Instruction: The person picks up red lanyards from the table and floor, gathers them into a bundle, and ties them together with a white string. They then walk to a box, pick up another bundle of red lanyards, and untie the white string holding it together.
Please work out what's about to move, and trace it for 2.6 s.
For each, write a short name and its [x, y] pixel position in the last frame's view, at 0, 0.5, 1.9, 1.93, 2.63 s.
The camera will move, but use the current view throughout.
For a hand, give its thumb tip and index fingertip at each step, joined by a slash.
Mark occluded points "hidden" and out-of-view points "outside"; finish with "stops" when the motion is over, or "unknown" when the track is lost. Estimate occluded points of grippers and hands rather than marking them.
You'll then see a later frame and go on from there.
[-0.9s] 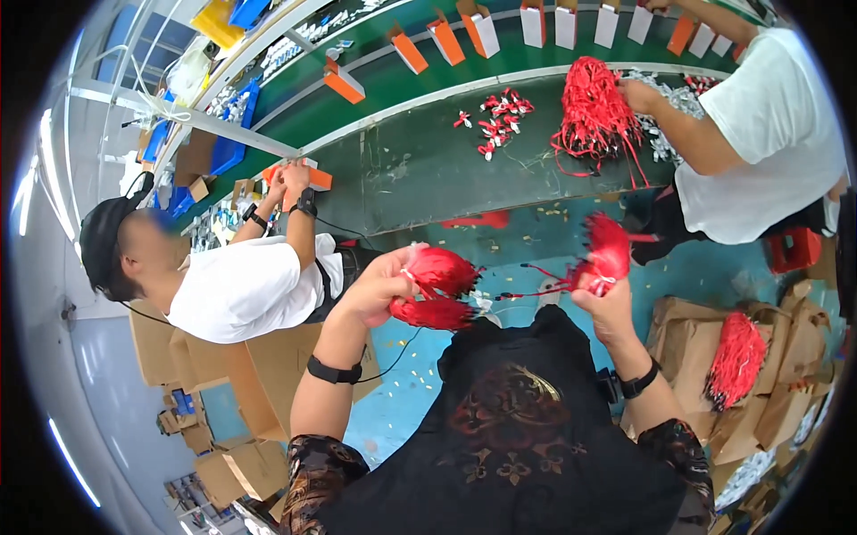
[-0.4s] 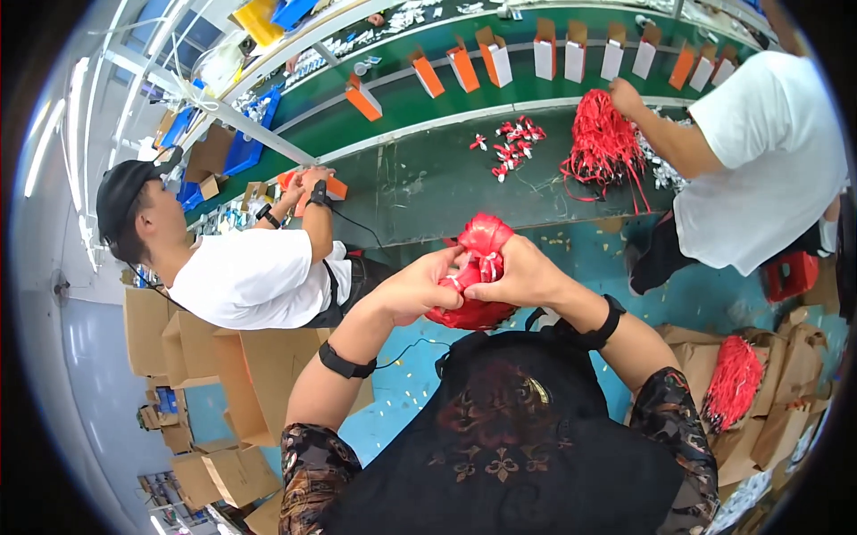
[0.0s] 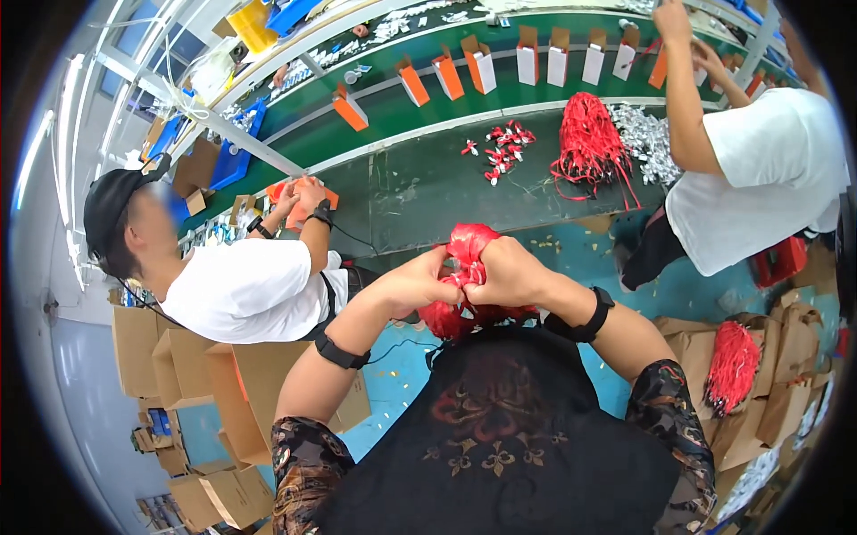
bundle of red lanyards: [449, 309] [459, 271] [454, 272] [453, 271] [444, 234]
bundle of red lanyards: [473, 259] [477, 232] [481, 244] [481, 243] [514, 186]
left hand: [461, 299]/[473, 268] [467, 279]/[460, 251] [457, 270]/[453, 261] [454, 267]/[452, 259] [414, 221]/[436, 217]
right hand: [470, 286]/[472, 266] [480, 263]/[492, 246] [467, 251]/[475, 242] [468, 249]/[477, 239] [500, 180]/[504, 175]

